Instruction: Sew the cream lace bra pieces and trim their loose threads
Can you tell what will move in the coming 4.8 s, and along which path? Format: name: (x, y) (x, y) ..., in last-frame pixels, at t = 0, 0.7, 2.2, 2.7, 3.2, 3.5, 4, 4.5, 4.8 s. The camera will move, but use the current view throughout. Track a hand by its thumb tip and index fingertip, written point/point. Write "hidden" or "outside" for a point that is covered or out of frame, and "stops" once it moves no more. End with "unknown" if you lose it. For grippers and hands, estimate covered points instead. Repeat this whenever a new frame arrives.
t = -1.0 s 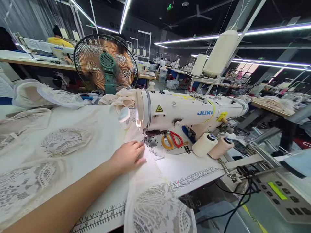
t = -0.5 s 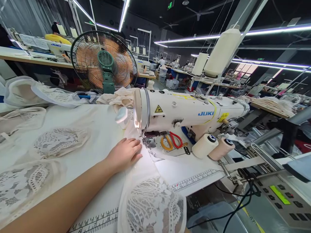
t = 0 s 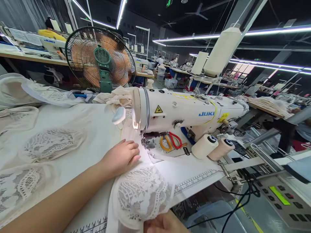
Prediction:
cream lace bra: (141, 201) (132, 194) (127, 180) (124, 181) (124, 177) (125, 175) (125, 172) (122, 172) (124, 166)
left hand: (139, 155)/(138, 157) (146, 165)/(147, 160) (134, 169)/(142, 152) (136, 167)/(136, 176) unknown

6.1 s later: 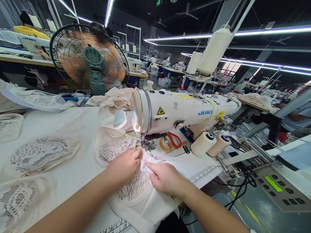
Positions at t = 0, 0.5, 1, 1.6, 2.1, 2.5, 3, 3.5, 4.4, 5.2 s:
cream lace bra: (129, 167) (128, 166) (128, 165) (128, 163) (127, 162) (128, 157) (128, 149) (129, 146) (126, 142) (123, 136)
left hand: (134, 166)/(138, 165) (146, 162)/(144, 153) (145, 161)/(145, 157) (144, 159)/(144, 155) (137, 157)/(139, 152) (136, 178)/(132, 158) (130, 165)/(127, 149) (128, 152)/(125, 140) (144, 176)/(145, 167) (137, 159)/(138, 156)
right hand: (152, 175)/(145, 163) (154, 172)/(149, 170) (155, 171)/(147, 164) (153, 169)/(148, 163) (151, 167)/(148, 160) (157, 173)/(152, 172) (152, 165)/(146, 158) (150, 165)/(146, 156) (167, 183)/(157, 183) (160, 174)/(153, 172)

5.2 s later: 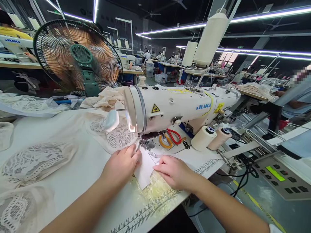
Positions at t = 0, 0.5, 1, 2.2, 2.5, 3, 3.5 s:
cream lace bra: (119, 137) (117, 137) (117, 137) (115, 134) (114, 132) (111, 133) hidden
left hand: (136, 160)/(137, 156) (140, 163)/(145, 160) (139, 168)/(143, 162) (125, 158)/(139, 152) (125, 156)/(137, 149) (126, 145)/(119, 138) unknown
right hand: (160, 173)/(153, 172) (156, 168)/(151, 166) (154, 167)/(149, 163) (151, 165)/(146, 154) (151, 166)/(145, 155) (150, 170)/(142, 161) (150, 168)/(143, 162)

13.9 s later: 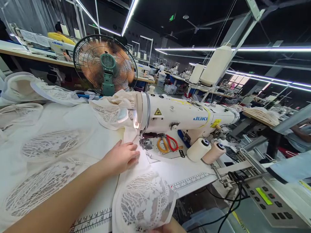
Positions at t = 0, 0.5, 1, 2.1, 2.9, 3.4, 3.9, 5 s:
cream lace bra: (143, 201) (135, 193) (127, 188) (125, 178) (117, 181) (119, 181) (122, 175) (122, 167)
left hand: (135, 159)/(138, 159) (143, 161)/(143, 165) (143, 156)/(144, 157) (138, 163)/(139, 150) (127, 164)/(137, 162) (136, 172)/(140, 173) (132, 163)/(141, 164) (128, 150)/(136, 147)

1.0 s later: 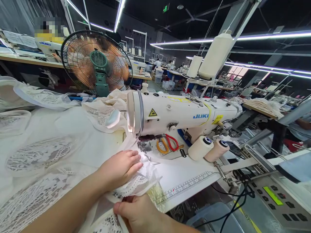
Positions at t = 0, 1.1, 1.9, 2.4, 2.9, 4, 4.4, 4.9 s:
cream lace bra: (124, 199) (122, 187) (114, 190) (116, 190) (119, 183) (119, 174) (116, 177) (120, 169)
left hand: (141, 162)/(142, 161) (136, 168)/(137, 154) (124, 171)/(135, 167) (134, 179)/(138, 179) (129, 169)/(140, 169) (124, 154)/(134, 150) (140, 175)/(134, 179) (122, 158)/(132, 149)
right hand: (107, 205)/(102, 202) (119, 189)/(101, 195) (150, 173)/(150, 175) (146, 176)/(143, 176) (144, 175)/(140, 173) (144, 172)/(140, 169) (146, 176)/(141, 174) (140, 184)/(134, 187)

